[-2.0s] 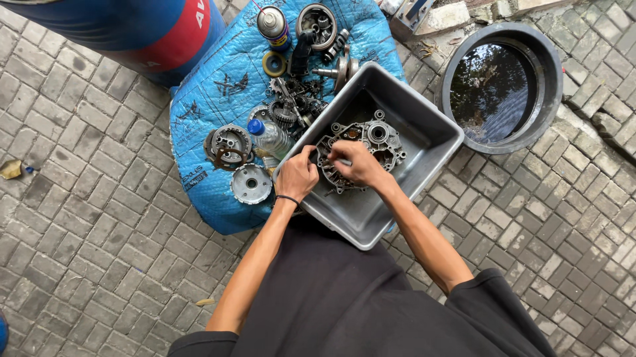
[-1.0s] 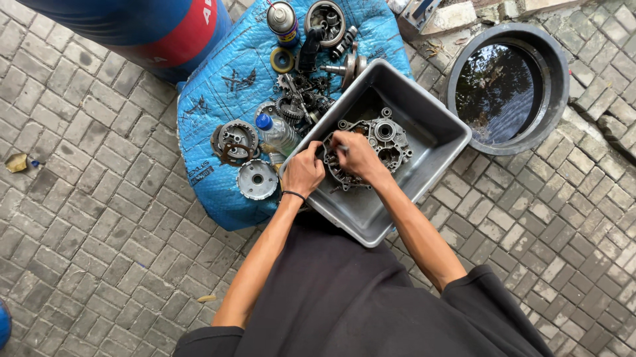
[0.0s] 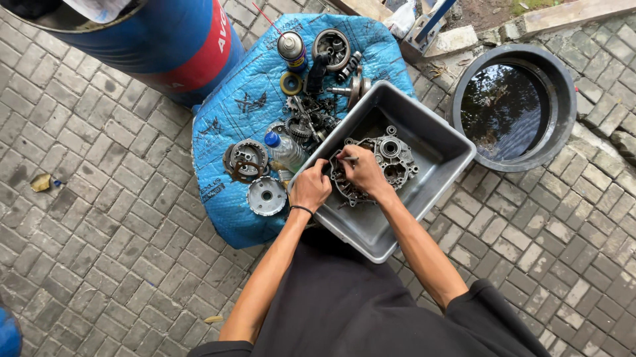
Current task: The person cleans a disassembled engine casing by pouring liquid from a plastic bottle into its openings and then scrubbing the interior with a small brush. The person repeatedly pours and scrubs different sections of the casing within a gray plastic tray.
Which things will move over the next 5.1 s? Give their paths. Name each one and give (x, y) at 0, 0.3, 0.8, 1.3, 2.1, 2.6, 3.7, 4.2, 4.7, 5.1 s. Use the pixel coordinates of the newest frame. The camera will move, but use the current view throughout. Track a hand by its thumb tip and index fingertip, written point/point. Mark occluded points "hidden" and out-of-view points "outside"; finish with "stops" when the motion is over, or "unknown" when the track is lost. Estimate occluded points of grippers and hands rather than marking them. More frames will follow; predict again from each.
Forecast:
small thin brush: (349, 159) (351, 159) (355, 166) (350, 162) (350, 159) (351, 157) (359, 168) stops

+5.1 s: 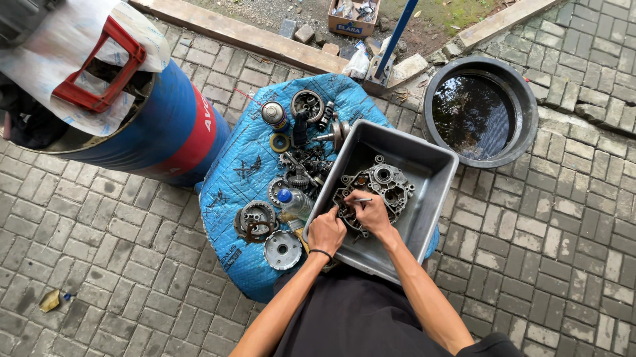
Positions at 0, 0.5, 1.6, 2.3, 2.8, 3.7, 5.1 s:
small thin brush: (361, 200) (367, 188) (379, 179) (371, 194) (370, 193) (360, 207) (370, 205)
right hand: (350, 202)/(343, 203) (356, 185)/(352, 186) (370, 179)/(366, 178) (362, 193)/(359, 191) (364, 191)/(362, 190) (352, 206)/(349, 204) (362, 206)/(356, 205)

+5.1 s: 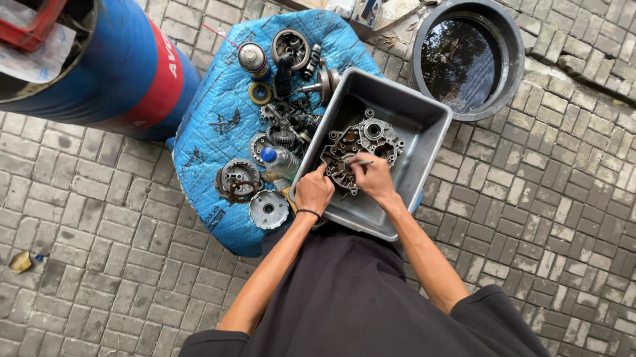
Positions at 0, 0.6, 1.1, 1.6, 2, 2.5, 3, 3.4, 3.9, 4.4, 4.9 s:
small thin brush: (360, 163) (359, 167) (356, 168) (359, 163) (355, 171) (371, 163) (374, 173) (376, 174) (377, 171) (362, 184) (362, 182)
right hand: (352, 165)/(346, 163) (350, 166)/(342, 166) (350, 173)/(344, 173) (356, 157)/(351, 165) (353, 168)/(348, 175) (365, 161)/(361, 163) (364, 173)/(359, 172) (363, 174)/(360, 173) (368, 169)/(366, 168) (356, 189)/(352, 185) (354, 189)/(353, 187)

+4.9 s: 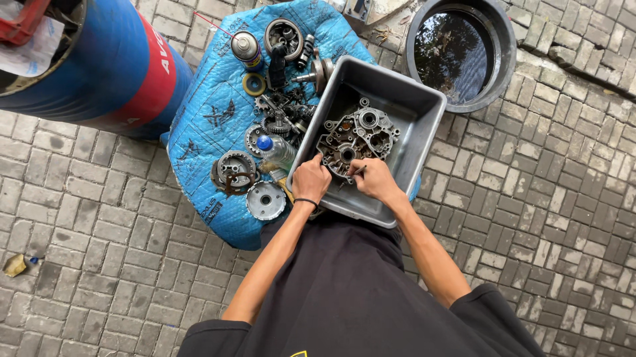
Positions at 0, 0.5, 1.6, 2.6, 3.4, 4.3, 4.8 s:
small thin brush: (359, 170) (365, 160) (369, 165) (383, 122) (382, 122) (367, 116) (371, 103)
right hand: (351, 177)/(350, 175) (352, 171)/(352, 169) (359, 165)/(360, 165) (372, 126)/(373, 129) (371, 122)/(369, 125) (358, 117)/(357, 116) (361, 106)/(359, 108)

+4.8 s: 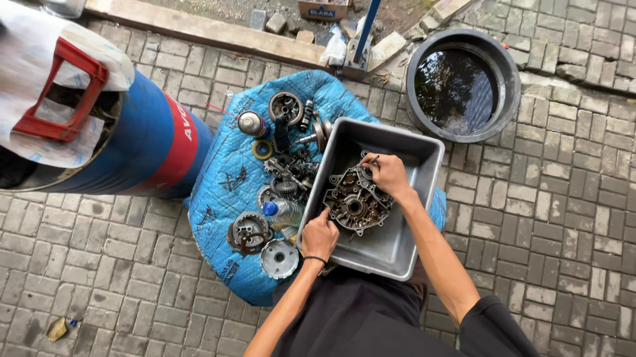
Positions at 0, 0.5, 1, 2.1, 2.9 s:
small thin brush: (372, 160) (365, 177) (375, 169) (377, 197) (397, 199)
right hand: (363, 163)/(361, 165) (360, 178)/(360, 179) (368, 169)/(362, 173) (366, 199)/(363, 199) (382, 200)/(382, 199)

